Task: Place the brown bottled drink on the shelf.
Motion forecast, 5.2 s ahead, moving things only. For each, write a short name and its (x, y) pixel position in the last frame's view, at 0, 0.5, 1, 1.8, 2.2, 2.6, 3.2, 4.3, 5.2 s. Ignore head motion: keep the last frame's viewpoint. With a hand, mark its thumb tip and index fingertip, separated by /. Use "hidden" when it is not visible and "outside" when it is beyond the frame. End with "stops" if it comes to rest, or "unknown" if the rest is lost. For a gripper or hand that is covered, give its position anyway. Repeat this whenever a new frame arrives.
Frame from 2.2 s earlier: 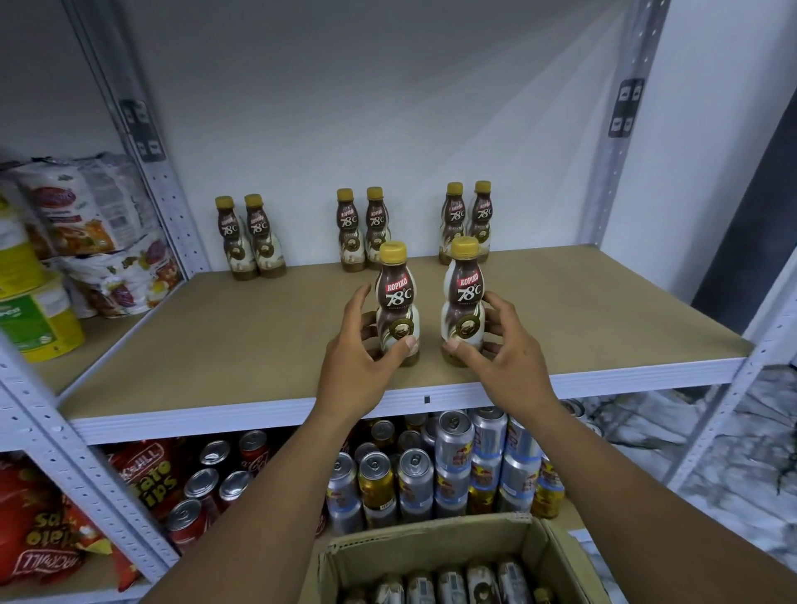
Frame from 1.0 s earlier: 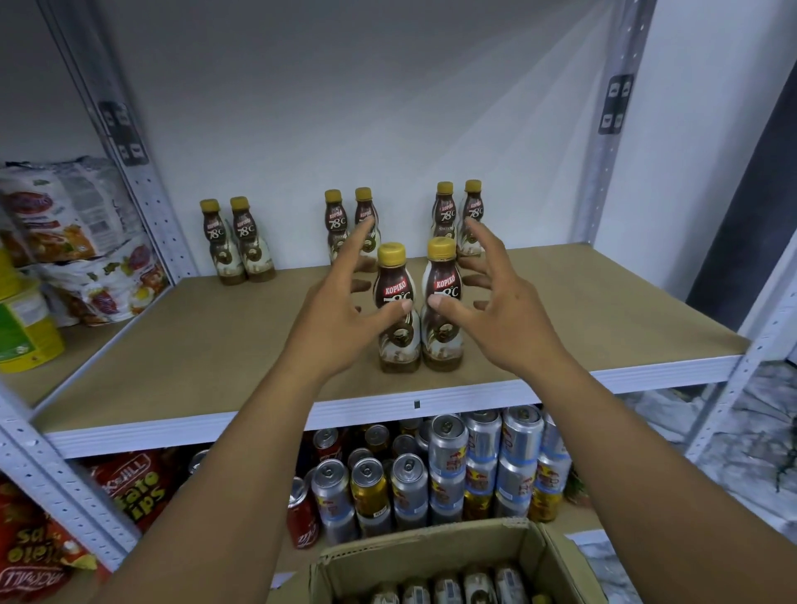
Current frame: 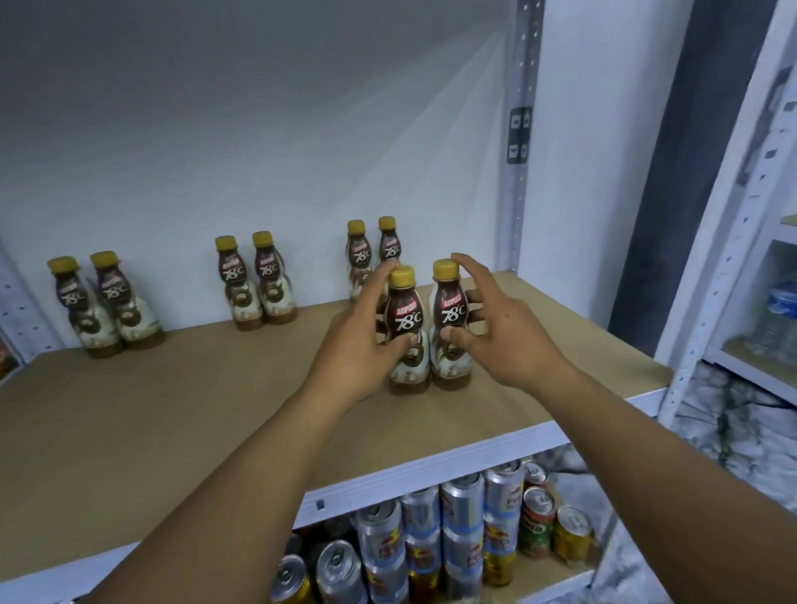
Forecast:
brown coffee bottle with yellow cap: (406, 330) (461, 263) (458, 249) stops
brown coffee bottle with yellow cap: (450, 325) (493, 258) (480, 249) (479, 251) stops
left hand: (413, 336)/(396, 257) (464, 267)/(452, 214) (460, 252)/(448, 203) (461, 253)/(449, 204) (461, 254)/(448, 205) (463, 260)/(433, 212) (453, 364)/(438, 341) outside outside
right hand: (443, 330)/(454, 252) (487, 264)/(494, 212) (481, 249)/(486, 201) (482, 249)/(489, 200) (483, 250)/(489, 200) (488, 257)/(509, 205) (479, 365)/(479, 357) outside outside

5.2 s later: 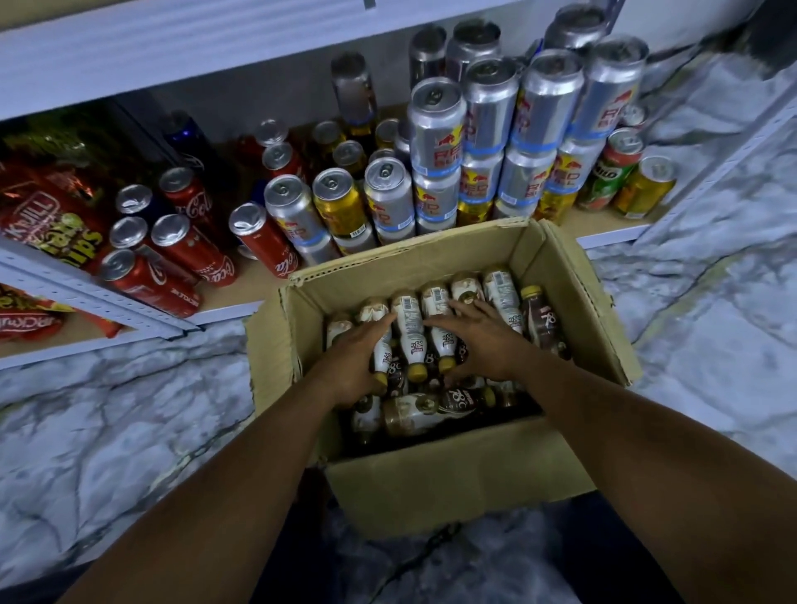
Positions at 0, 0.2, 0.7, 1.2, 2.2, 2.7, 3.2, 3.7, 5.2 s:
brown coffee bottle with yellow cap: (377, 339) (382, 335) (374, 320) (376, 312) (266, 205) (43, 3) outside outside outside
brown coffee bottle with yellow cap: (440, 326) (441, 324) (442, 305) (447, 299) (417, 202) outside outside outside outside
left hand: (384, 389)/(390, 308) (396, 368)/(385, 291) (381, 324)/(356, 262) (375, 304)/(365, 280) (43, 187)/outside unknown
right hand: (443, 379)/(423, 316) (443, 369)/(429, 309) (439, 308)/(441, 271) (434, 299)/(443, 276) (266, 167)/(338, 58) unknown

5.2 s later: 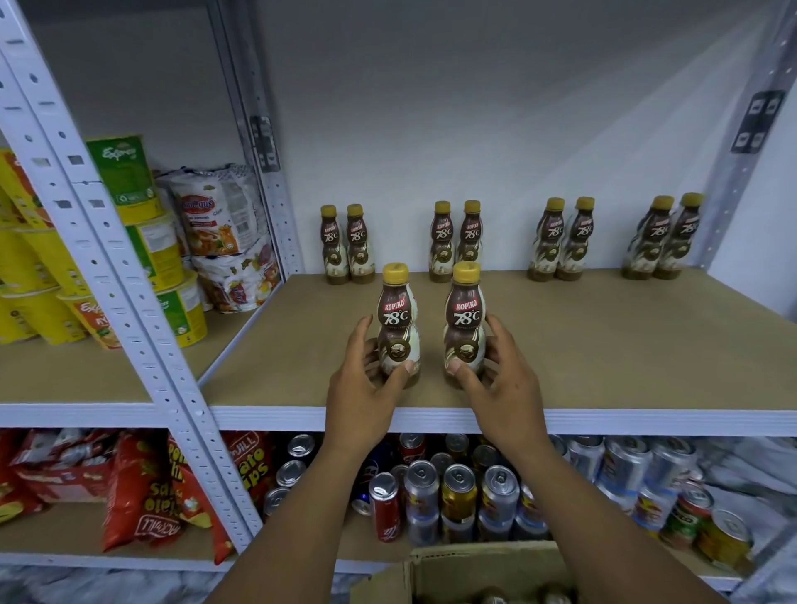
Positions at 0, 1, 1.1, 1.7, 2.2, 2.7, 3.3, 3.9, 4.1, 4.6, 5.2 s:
brown coffee bottle with yellow cap: (397, 325) (412, 328) stops
left hand: (408, 364)/(370, 314) (426, 369)/(377, 311) (427, 369)/(378, 312) (426, 371)/(380, 312) (424, 373)/(382, 315) (425, 367)/(378, 309) (422, 368)/(371, 307) (421, 367)/(370, 308) (424, 367)/(373, 308) (422, 366)/(373, 305) (414, 332)/(406, 262)
right hand: (452, 361)/(485, 313) (447, 367)/(476, 313) (444, 368)/(476, 313) (444, 369)/(475, 314) (444, 370)/(475, 314) (447, 364)/(475, 311) (447, 366)/(477, 310) (447, 370)/(475, 314) (445, 371)/(472, 314) (445, 367)/(477, 308) (441, 329)/(461, 257)

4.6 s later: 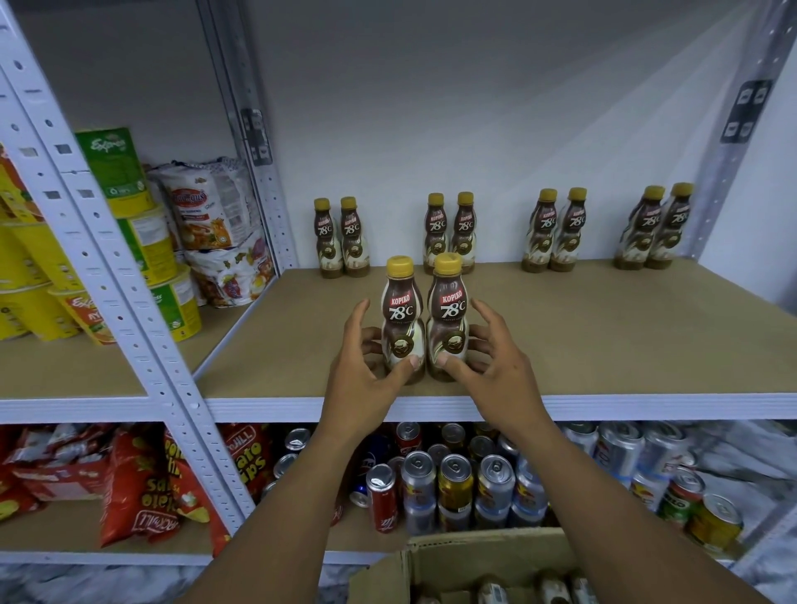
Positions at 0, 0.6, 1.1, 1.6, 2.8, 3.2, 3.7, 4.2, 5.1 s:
brown coffee bottle with yellow cap: (402, 319) (404, 321) (386, 303) (361, 273) (358, 267) stops
brown coffee bottle with yellow cap: (447, 316) (447, 317) (424, 299) (393, 270) (389, 266) stops
left hand: (417, 355)/(367, 296) (408, 322)/(399, 251) (389, 307)/(378, 242) (362, 277)/(352, 220) (361, 272)/(347, 215) (360, 270)/(347, 214) (359, 269)/(344, 212) (372, 325)/(347, 279) outside/(477, 592)
right hand: (439, 356)/(471, 298) (435, 318)/(454, 245) (413, 298)/(426, 236) (383, 267)/(391, 215) (380, 268)/(394, 213) (378, 266)/(393, 211) (378, 268)/(393, 211) (413, 328)/(431, 276) outside/(585, 590)

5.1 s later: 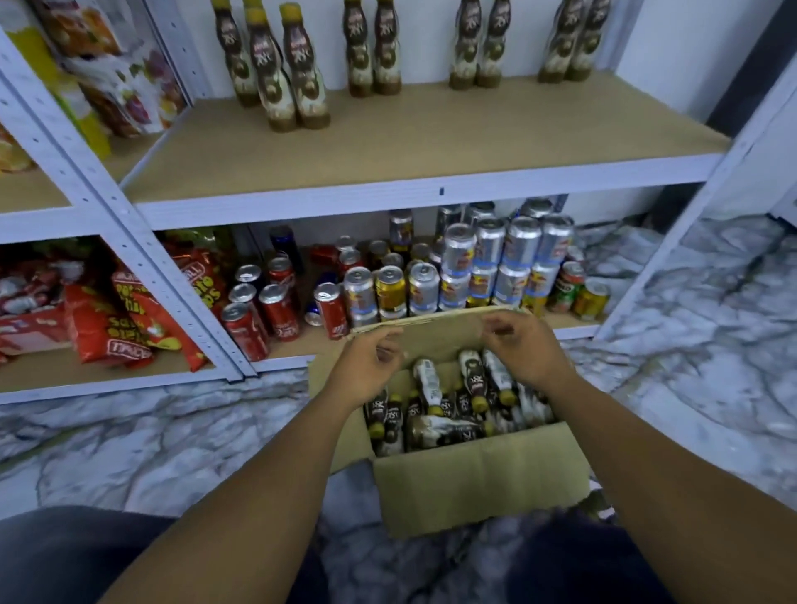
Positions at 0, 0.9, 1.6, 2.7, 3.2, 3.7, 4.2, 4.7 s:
brown coffee bottle with yellow cap: (428, 384) (431, 380) (434, 361) (429, 350) (431, 353) (427, 329) (378, 259) (305, 77)
brown coffee bottle with yellow cap: (473, 377) (476, 372) (474, 362) (476, 349) (475, 348) (480, 333) (502, 251) (450, 70)
left hand: (399, 358)/(401, 338) (441, 415)/(436, 371) (438, 366)/(422, 333) (439, 358)/(418, 320) (449, 355)/(422, 323) (437, 319)/(432, 304) (395, 195)/(391, 179) (334, 5)/outside
right hand: (479, 333)/(477, 322) (473, 400)/(465, 366) (471, 379)/(472, 348) (466, 354)/(481, 323) (463, 345)/(472, 324) (470, 316)/(473, 303) (472, 188)/(489, 165) outside

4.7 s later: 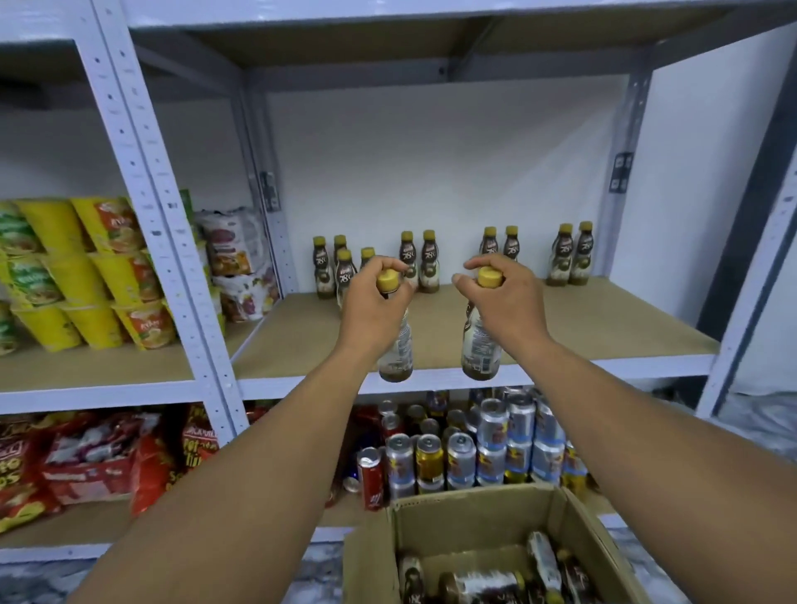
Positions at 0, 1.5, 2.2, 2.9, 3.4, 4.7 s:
brown coffee bottle with yellow cap: (392, 326) (390, 311) (393, 310) stops
brown coffee bottle with yellow cap: (483, 324) (454, 307) (452, 307) stops
left hand: (409, 281)/(407, 272) (405, 334)/(372, 298) stops
right hand: (456, 274)/(464, 268) (444, 330)/(466, 299) (438, 331)/(463, 301) (435, 332)/(475, 297) stops

